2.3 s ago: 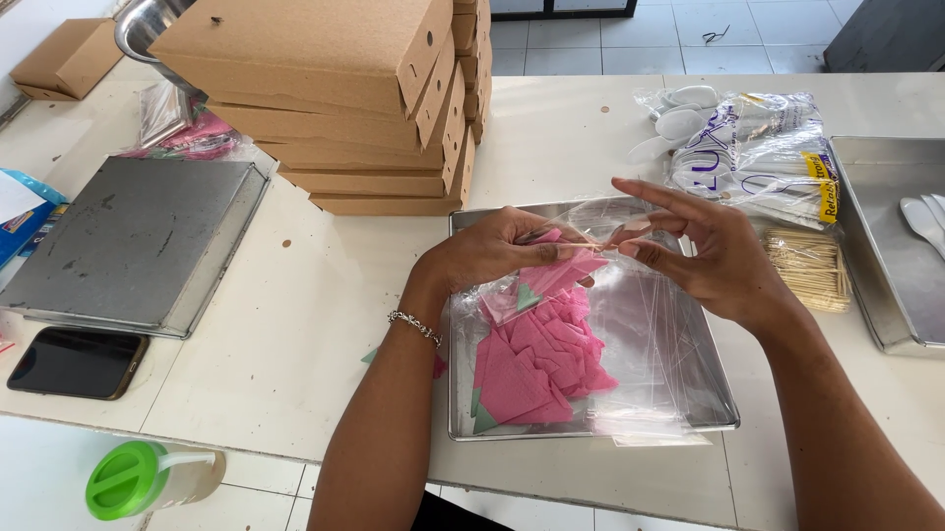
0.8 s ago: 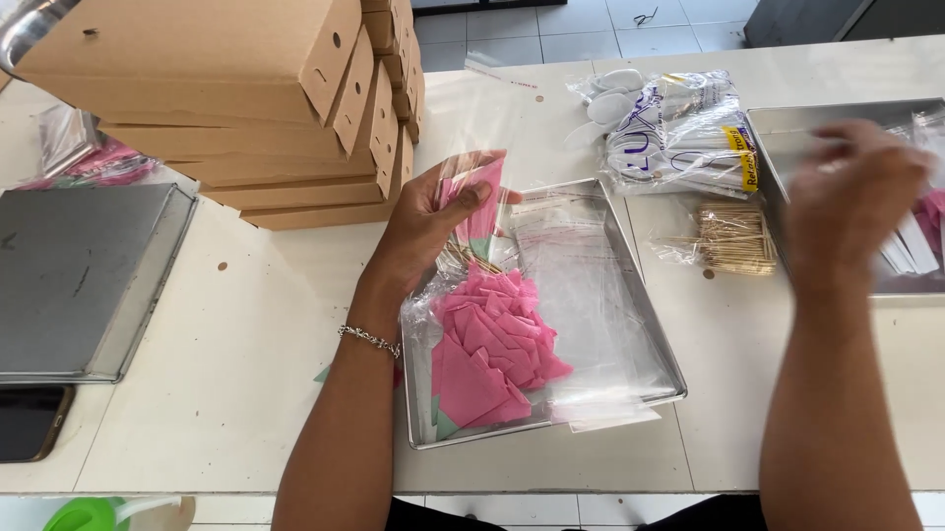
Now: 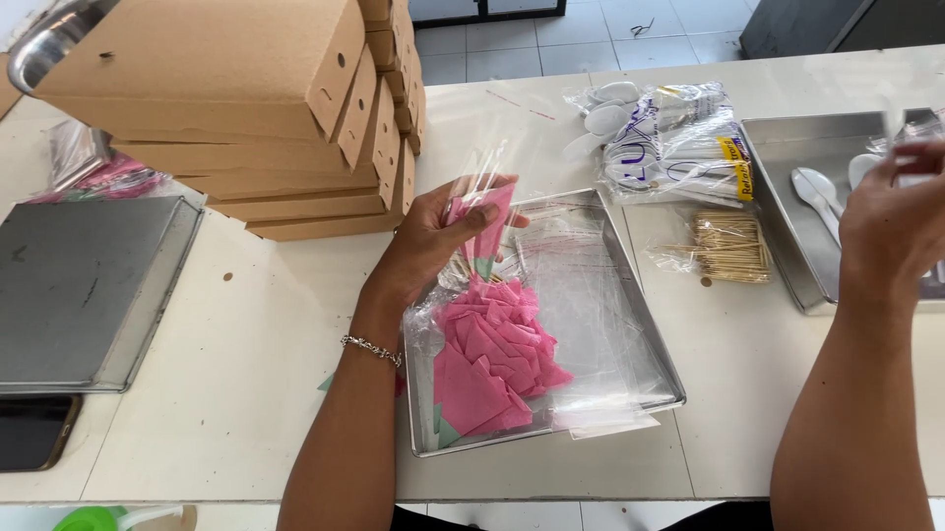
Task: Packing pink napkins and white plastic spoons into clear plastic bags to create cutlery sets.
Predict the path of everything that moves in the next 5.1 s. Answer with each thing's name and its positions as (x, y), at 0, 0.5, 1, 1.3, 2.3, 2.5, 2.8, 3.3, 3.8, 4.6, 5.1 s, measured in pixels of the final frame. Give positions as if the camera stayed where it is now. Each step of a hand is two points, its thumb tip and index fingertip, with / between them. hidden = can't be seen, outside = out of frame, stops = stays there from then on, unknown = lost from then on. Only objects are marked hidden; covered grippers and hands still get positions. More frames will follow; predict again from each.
clear plastic bag with pink napkin: (484, 204) (507, 249) (510, 255) (501, 261) (504, 260) (503, 265) (504, 262) (511, 256) (506, 232) (935, 105) outside
white plastic spoon: (895, 140) (676, 140) (614, 174) (575, 200) (579, 208) (567, 222) (535, 240) (522, 247) (517, 217) (943, 90) outside
left hand: (496, 205)/(514, 179) (522, 257)/(543, 235) (523, 270)/(543, 248) (516, 264)/(533, 240) (501, 244)/(522, 234) (519, 236)/(547, 235) (512, 233)/(535, 229) (509, 233)/(526, 218) (493, 226)/(501, 185) (514, 216)/(524, 171) (517, 223)/(533, 186)
right hand: (900, 155)/(899, 155) (666, 152)/(763, 75) (615, 181)/(685, 125) (605, 186)/(635, 144) (621, 184)/(635, 162) (606, 195)/(617, 171) (580, 203)/(592, 187) (578, 201)/(559, 181) (526, 262)/(524, 245) outside outside

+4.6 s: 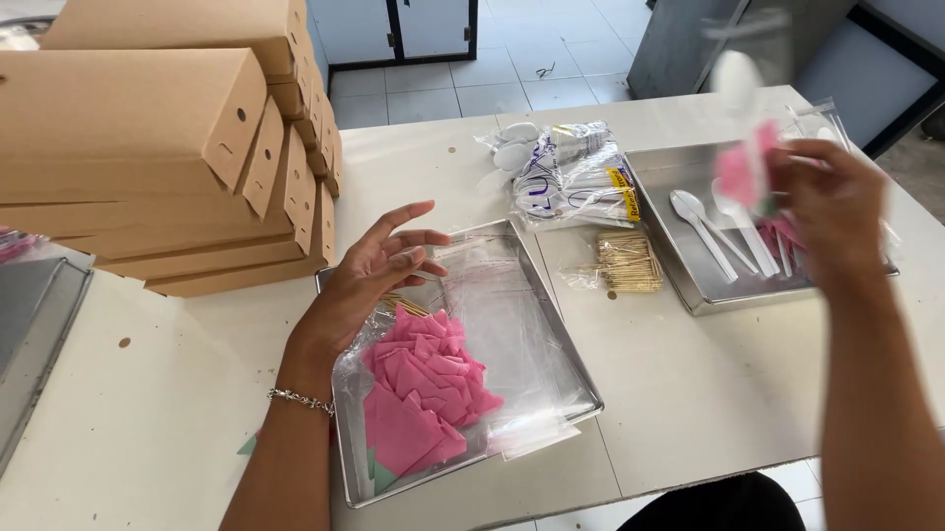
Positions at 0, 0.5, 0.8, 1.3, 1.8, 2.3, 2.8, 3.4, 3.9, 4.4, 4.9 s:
clear plastic bag with pink napkin: (749, 140) (844, 176) (837, 179) (829, 181) (844, 197) (844, 197) (844, 197) (844, 197) (844, 197) hidden hidden
white plastic spoon: (747, 130) (846, 166) (840, 173) (827, 175) (840, 194) (840, 194) (840, 194) (840, 194) (840, 194) hidden hidden
white plastic spoon: (703, 233) (703, 233) (703, 233) (703, 233) (703, 233) (688, 228) (681, 181) (405, 247) (389, 243) stops
bunch of bagged cutlery sets: (805, 207) (805, 207) (805, 207) (805, 207) (805, 207) (805, 207) (805, 207) (805, 207) (785, 212) (812, 204) (793, 205)
left hand: (425, 252)/(434, 209) (429, 259)/(443, 223) (426, 256)/(438, 220) (422, 254)/(434, 219) (421, 253)/(434, 220) (423, 256)/(435, 220) (428, 257)/(439, 222) (420, 249)/(443, 250) (410, 241)/(431, 252) (409, 239)/(429, 245) (410, 242)/(427, 246)
right hand: (771, 154)/(780, 153) (866, 187)/(884, 168) (848, 183)/(856, 163) (863, 181)/(871, 159) (714, 259)/(725, 253) (714, 257)/(713, 249) (689, 232)/(691, 219) (455, 299)/(449, 276) (724, 244)/(758, 202) (839, 178)/(858, 166) (812, 201)/(798, 204)

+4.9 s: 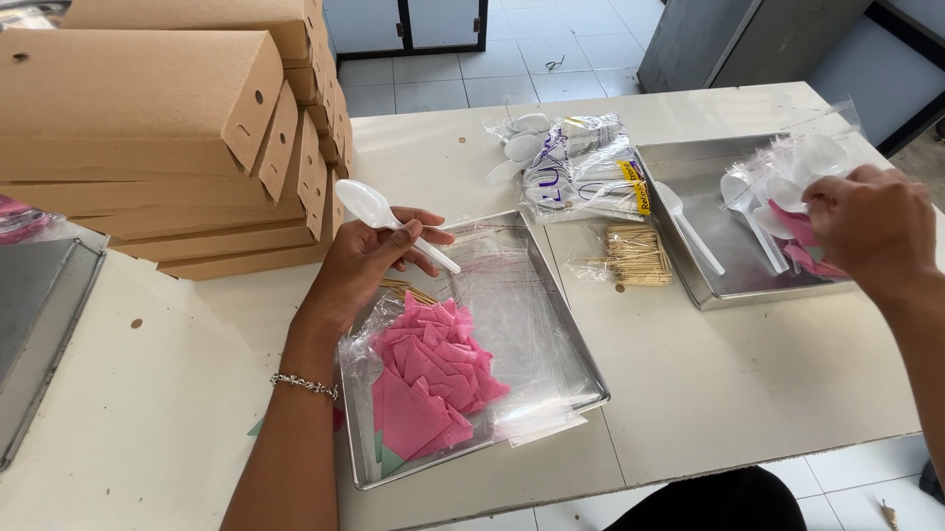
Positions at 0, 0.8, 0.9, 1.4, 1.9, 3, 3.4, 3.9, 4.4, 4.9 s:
white plastic spoon: (397, 226) (400, 226) (400, 226) (401, 228) (401, 227) (402, 228) (404, 227) (403, 229) (410, 233) (417, 237)
bunch of bagged cutlery sets: (805, 199) (806, 184) (806, 185) (826, 194) (833, 207) (780, 206) (779, 205) (778, 203) (773, 203) (748, 210)
left hand: (423, 225)/(439, 230) (424, 224)/(443, 229) (424, 224)/(443, 228) (426, 226)/(444, 230) (426, 227)/(447, 229) (426, 226)/(444, 228) (427, 227)/(445, 228) (426, 228)/(444, 232) (429, 230)/(452, 235) (432, 233)/(413, 249)
right hand: (825, 196)/(810, 199) (809, 224)/(819, 189) (799, 222)/(796, 222) (754, 244)/(768, 239) (691, 251)/(694, 243) (723, 220)/(747, 190) (716, 206)/(751, 168) (698, 209)/(730, 169) (691, 236)/(697, 228) (689, 236)/(691, 236)

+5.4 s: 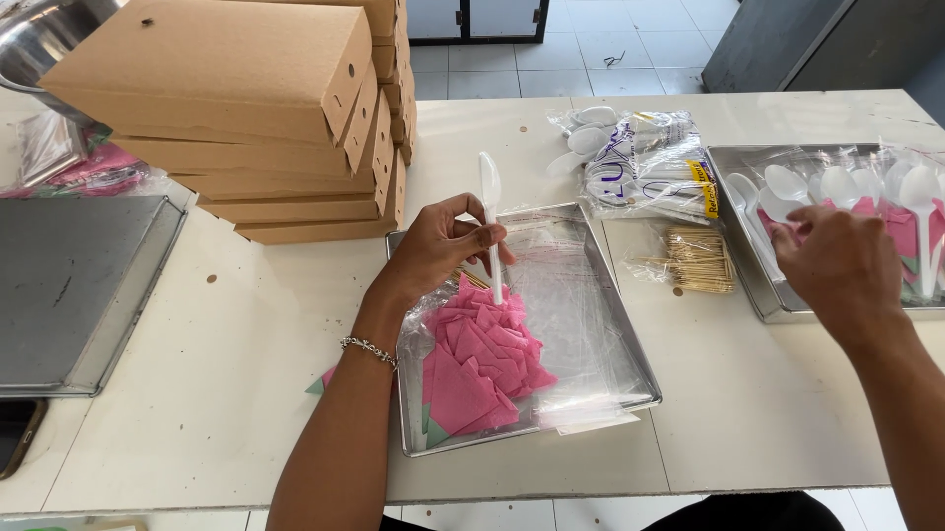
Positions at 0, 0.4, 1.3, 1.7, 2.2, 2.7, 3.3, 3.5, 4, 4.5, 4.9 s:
white plastic spoon: (492, 227) (511, 232) (497, 220) (497, 225) (458, 185) (479, 222) (582, 191) (576, 190) (621, 160) (559, 287) (559, 287)
white plastic spoon: (754, 221) (754, 221) (737, 204) (756, 225) stops
clear plastic bag: hidden hidden hidden hidden hidden hidden hidden (536, 257) (559, 205) (535, 193) (537, 244)
left hand: (503, 231)/(482, 235) (528, 261)/(525, 241) (509, 230)/(483, 233) (515, 238)/(486, 238) (468, 188)/(477, 190) (492, 224)/(477, 225) (523, 263)/(515, 260) (549, 293)/(524, 273) (529, 251)/(523, 245) (522, 246)/(526, 207) (568, 258)/(568, 242)
right hand: (778, 230)/(790, 217) (520, 309)/(520, 285) (761, 259)/(751, 232) (764, 235)/(763, 212) (537, 244)/(521, 237) (519, 264)/(511, 263) (606, 213)/(591, 202) (593, 218)/(587, 212) (631, 179)/(625, 189) (602, 205)/(589, 197) (592, 207)/(584, 195)

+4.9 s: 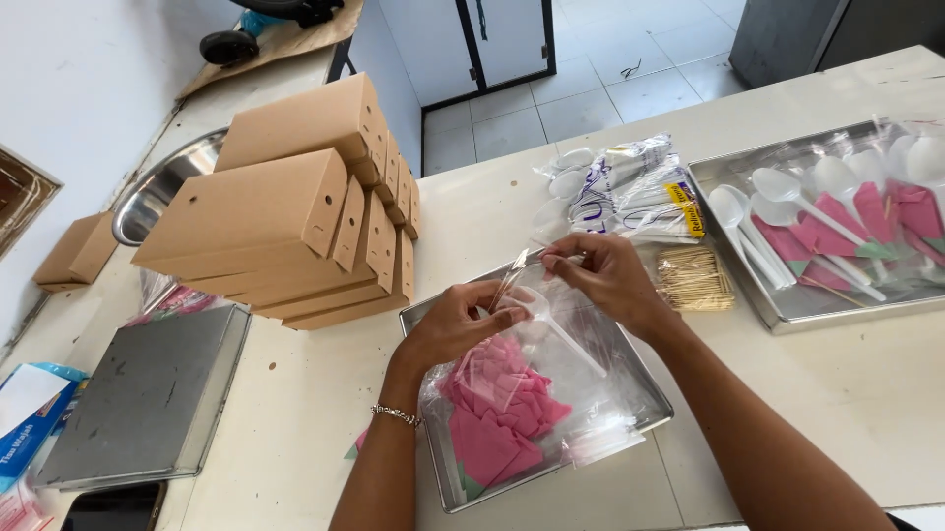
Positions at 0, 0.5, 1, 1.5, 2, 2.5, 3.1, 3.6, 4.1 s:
clear plastic bag: (502, 302) (471, 264) (405, 259) (478, 227) (483, 272) (488, 295) (485, 296) (474, 288) (491, 302)
folded pink napkin with green tip: hidden hidden hidden (471, 410) (516, 353) (547, 283) (564, 260) (559, 262) (572, 250)
left hand: (524, 312)/(532, 295) (466, 258)/(464, 261) (413, 271)/(378, 300) (479, 229)/(480, 237) (486, 256)/(494, 252) (492, 276)/(497, 276) (493, 273)/(504, 272) (481, 271)/(487, 259) (505, 283)/(508, 285)
right hand: (546, 261)/(539, 251) (546, 248)/(528, 256) (456, 435)/(428, 420) (470, 406)/(448, 402) (528, 359)/(505, 344) (548, 290)/(536, 285) (554, 256)/(547, 244) (553, 266)/(550, 244) (559, 252)/(556, 230)

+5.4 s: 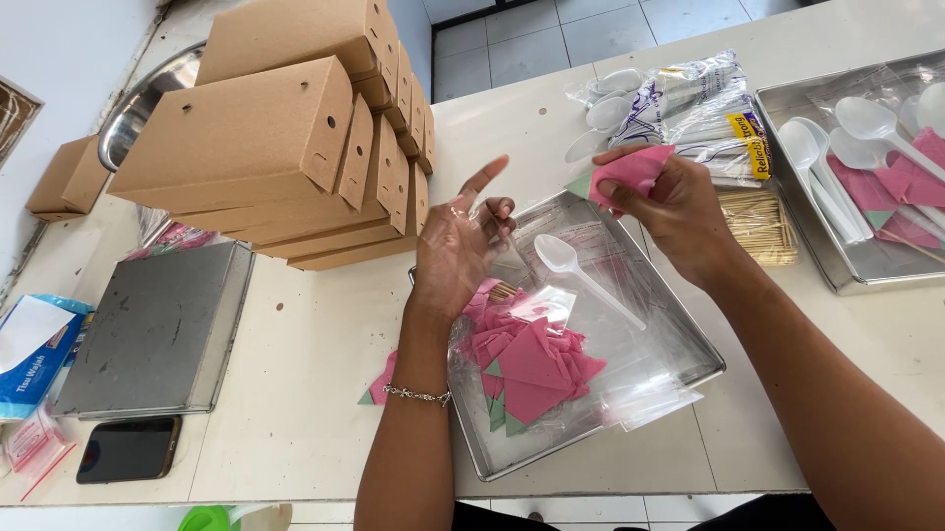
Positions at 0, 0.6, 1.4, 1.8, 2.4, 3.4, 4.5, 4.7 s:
clear plastic bag: (505, 265) (523, 267) (509, 235) (509, 247) (505, 248) (508, 260) (511, 251) (514, 254)
folded pink napkin with green tip: (620, 177) (612, 191) (610, 185) (594, 196) (566, 205) (560, 199) (551, 213) (549, 221)
left hand: (455, 197)/(495, 162) (513, 251)/(531, 215) (498, 197)/(484, 175) (522, 215)/(509, 193) (523, 214)/(514, 192) (528, 234)/(519, 196) (529, 230)/(529, 201) (533, 231)/(533, 205)
right hand: (604, 187)/(600, 160) (595, 200)/(589, 177) (606, 203)/(609, 177) (581, 217)/(585, 189) (576, 223)/(579, 168) (589, 205)/(586, 189) (577, 208)/(560, 203) (569, 216)/(555, 210)

